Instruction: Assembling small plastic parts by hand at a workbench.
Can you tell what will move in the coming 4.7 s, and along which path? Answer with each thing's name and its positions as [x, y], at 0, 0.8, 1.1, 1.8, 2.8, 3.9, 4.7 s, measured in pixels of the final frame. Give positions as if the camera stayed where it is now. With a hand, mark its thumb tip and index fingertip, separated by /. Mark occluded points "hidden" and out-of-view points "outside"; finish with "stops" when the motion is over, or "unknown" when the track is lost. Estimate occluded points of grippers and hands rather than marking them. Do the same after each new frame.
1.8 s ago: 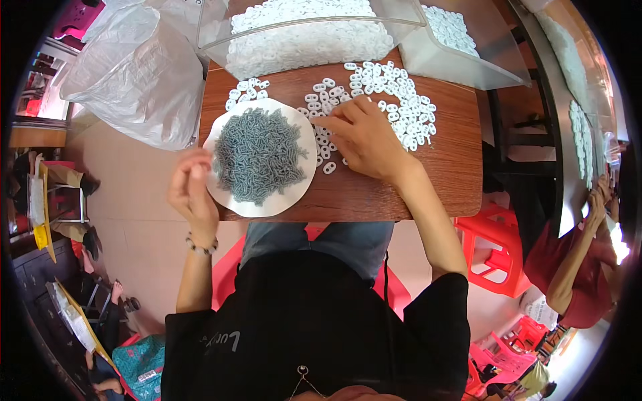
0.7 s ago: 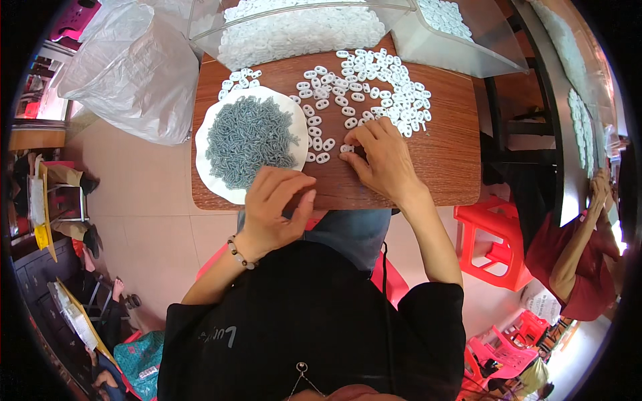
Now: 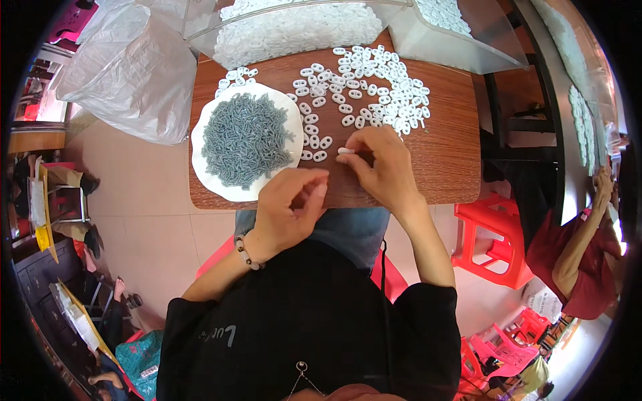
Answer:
white plastic cord-lock plunger: [345, 150] [371, 160] [372, 160] [351, 181] [339, 180] [358, 169] [339, 170]
left hand: [321, 189]/[323, 176] [352, 161]/[349, 151] [354, 165]/[354, 153] [344, 180]/[344, 178] [334, 179]/[338, 180] [247, 148]/[241, 135] [249, 135]/[245, 133]
right hand: [348, 155]/[357, 147] [375, 163]/[371, 156] [375, 162]/[373, 157] [348, 190]/[349, 191] [341, 190]/[345, 187] [363, 171]/[362, 172] [344, 174]/[342, 177]

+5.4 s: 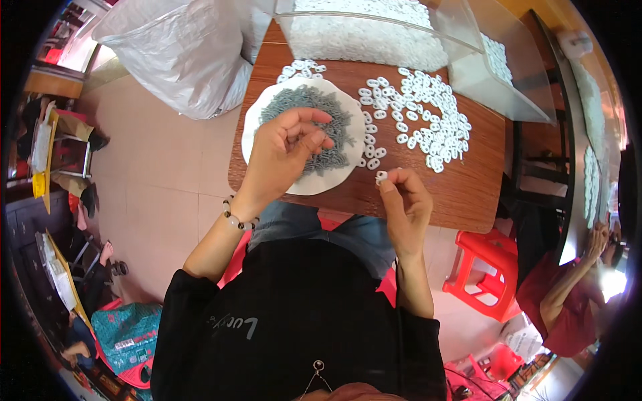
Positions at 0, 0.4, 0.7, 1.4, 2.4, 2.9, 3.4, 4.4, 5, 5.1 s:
white plastic cord-lock plunger: [381, 177] [378, 176] [376, 177] [374, 176] [370, 181] [374, 178] [387, 173] [439, 200] [431, 194] [428, 193]
small gray spring: hidden hidden hidden [368, 178] [368, 182] [371, 178] [380, 173] [434, 196] [426, 189] [422, 190]
left hand: [324, 134]/[327, 121] [362, 167]/[377, 152] [364, 171]/[378, 155] [363, 173]/[376, 156] [369, 180]/[370, 157] [370, 174]/[373, 158] [364, 158]/[375, 164] [397, 176]/[400, 164] [399, 180]/[404, 172] [399, 179]/[402, 172]
right hand: [386, 184]/[385, 184] [383, 184]/[383, 184] [383, 182]/[383, 185] [380, 183]/[381, 184] [377, 186]/[379, 188] [379, 183]/[380, 186] [392, 180]/[389, 185] [441, 206]/[437, 204] [436, 199]/[430, 196] [432, 198]/[425, 196]

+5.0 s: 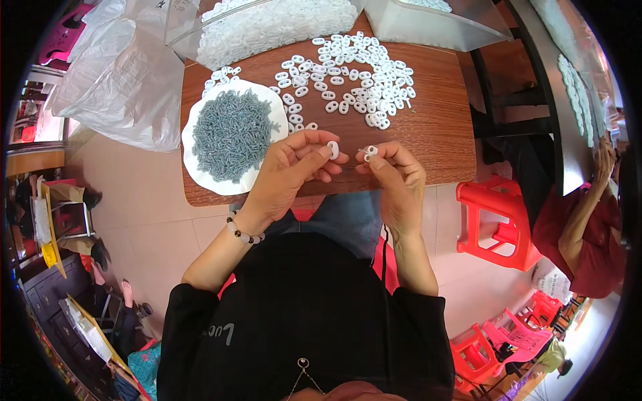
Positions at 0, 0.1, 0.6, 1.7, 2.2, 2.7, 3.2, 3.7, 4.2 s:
white plastic cord-lock plunger: [370, 153] [365, 154] [353, 161] [340, 171] [338, 170] [336, 171] [332, 175] [333, 197] [336, 196]
white oval two-hole plastic shell: [332, 149] [333, 150] [341, 171] [323, 163] [322, 161] [325, 163] [325, 170] [329, 189] [330, 189]
small gray spring: [362, 150] [357, 152] [349, 157] [331, 168] [330, 167] [330, 167] hidden hidden hidden
left hand: [327, 150]/[336, 140] [327, 149]/[333, 141] [336, 166]/[341, 160] [311, 159]/[320, 163] [310, 159]/[320, 162] [313, 161]/[322, 163] [315, 168]/[322, 167] [314, 187]/[322, 182] [317, 185]/[327, 190]
right hand: [377, 158]/[370, 156] [372, 158]/[364, 158] [361, 165]/[353, 166] [344, 175]/[346, 180] [341, 175]/[344, 180] [341, 176]/[344, 180] [334, 184]/[336, 162] [339, 205]/[320, 169] [337, 205]/[323, 172]

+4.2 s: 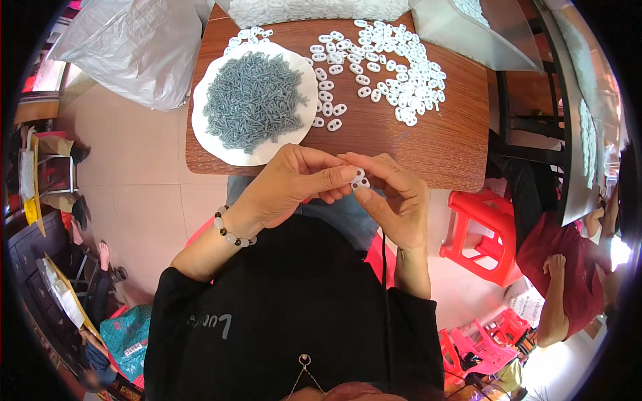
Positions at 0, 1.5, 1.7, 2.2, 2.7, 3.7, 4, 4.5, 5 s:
white plastic cord-lock plunger: [361, 184] [364, 202] [363, 204] [366, 204] [365, 179] [363, 164] stops
white oval two-hole plastic shell: [358, 176] [360, 193] [359, 195] [362, 195] [358, 171] [357, 160] [357, 156] [354, 153] [357, 160]
left hand: [347, 171]/[354, 177] [354, 190]/[355, 208] [350, 189]/[352, 212] [351, 188]/[352, 214] [348, 168]/[360, 179] [350, 162]/[360, 162] [348, 158]/[360, 154] [341, 144]/[356, 153] [346, 146]/[358, 154]
right hand: [361, 194]/[352, 158] [350, 226]/[346, 173] [352, 232]/[344, 175] [353, 233]/[347, 176] [373, 197]/[375, 156] [363, 169]/[369, 160] [365, 166]/[367, 162] [371, 165]/[371, 163] [373, 166]/[375, 166]

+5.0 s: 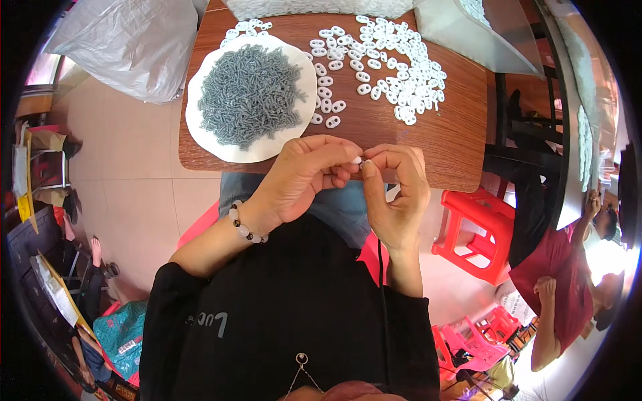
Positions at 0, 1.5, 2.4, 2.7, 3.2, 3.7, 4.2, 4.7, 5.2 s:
white plastic cord-lock plunger: [364, 164] [363, 165] [373, 162] [371, 159] [368, 164] [366, 169] [363, 168] [361, 168] [357, 176]
small gray spring: hidden hidden [365, 158] [365, 153] [360, 161] [357, 163] [356, 162] [353, 164] hidden
left hand: [345, 146]/[357, 154] [353, 159]/[358, 159] [353, 161]/[359, 158] [350, 157]/[359, 150] [345, 158]/[355, 146] [333, 145]/[349, 145] [334, 149]/[349, 146] [335, 152]/[347, 149] [341, 166]/[350, 160]
right hand: [372, 166]/[374, 166] [370, 173]/[368, 169] [377, 167]/[373, 166] [378, 162]/[371, 160] [377, 164]/[369, 165] [368, 171]/[370, 179] [366, 171]/[366, 177] [362, 173]/[364, 179] [354, 182]/[363, 183]

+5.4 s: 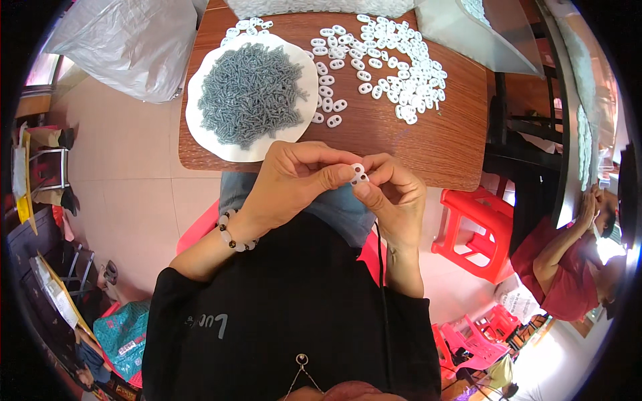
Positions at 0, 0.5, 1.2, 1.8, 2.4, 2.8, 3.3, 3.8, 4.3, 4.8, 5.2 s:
white plastic cord-lock plunger: [361, 179] [358, 191] [362, 201] [357, 205] [358, 217] [356, 215] [357, 213] [360, 169] [377, 143] [399, 145] [397, 148]
white oval two-hole plastic shell: [356, 171] [356, 182] [360, 194] [355, 198] [359, 210] [356, 208] [358, 207] [359, 163] [375, 137] [399, 139] [397, 141]
left hand: [349, 171]/[356, 162] [350, 180]/[357, 172] [353, 189]/[358, 188] [346, 194]/[351, 202] [352, 212]/[354, 215] [349, 208]/[354, 212] [348, 206]/[355, 211] [348, 160]/[355, 176] [367, 132]/[376, 145] [389, 134]/[390, 160] [387, 139]/[388, 164]
right hand: [353, 189]/[365, 188] [347, 200]/[371, 166] [343, 224]/[349, 171] [336, 222]/[346, 180] [336, 235]/[342, 186] [337, 234]/[340, 185] [336, 226]/[340, 186] [360, 183]/[348, 142] [394, 153]/[377, 116] [391, 151]/[396, 118] [393, 154]/[391, 127]

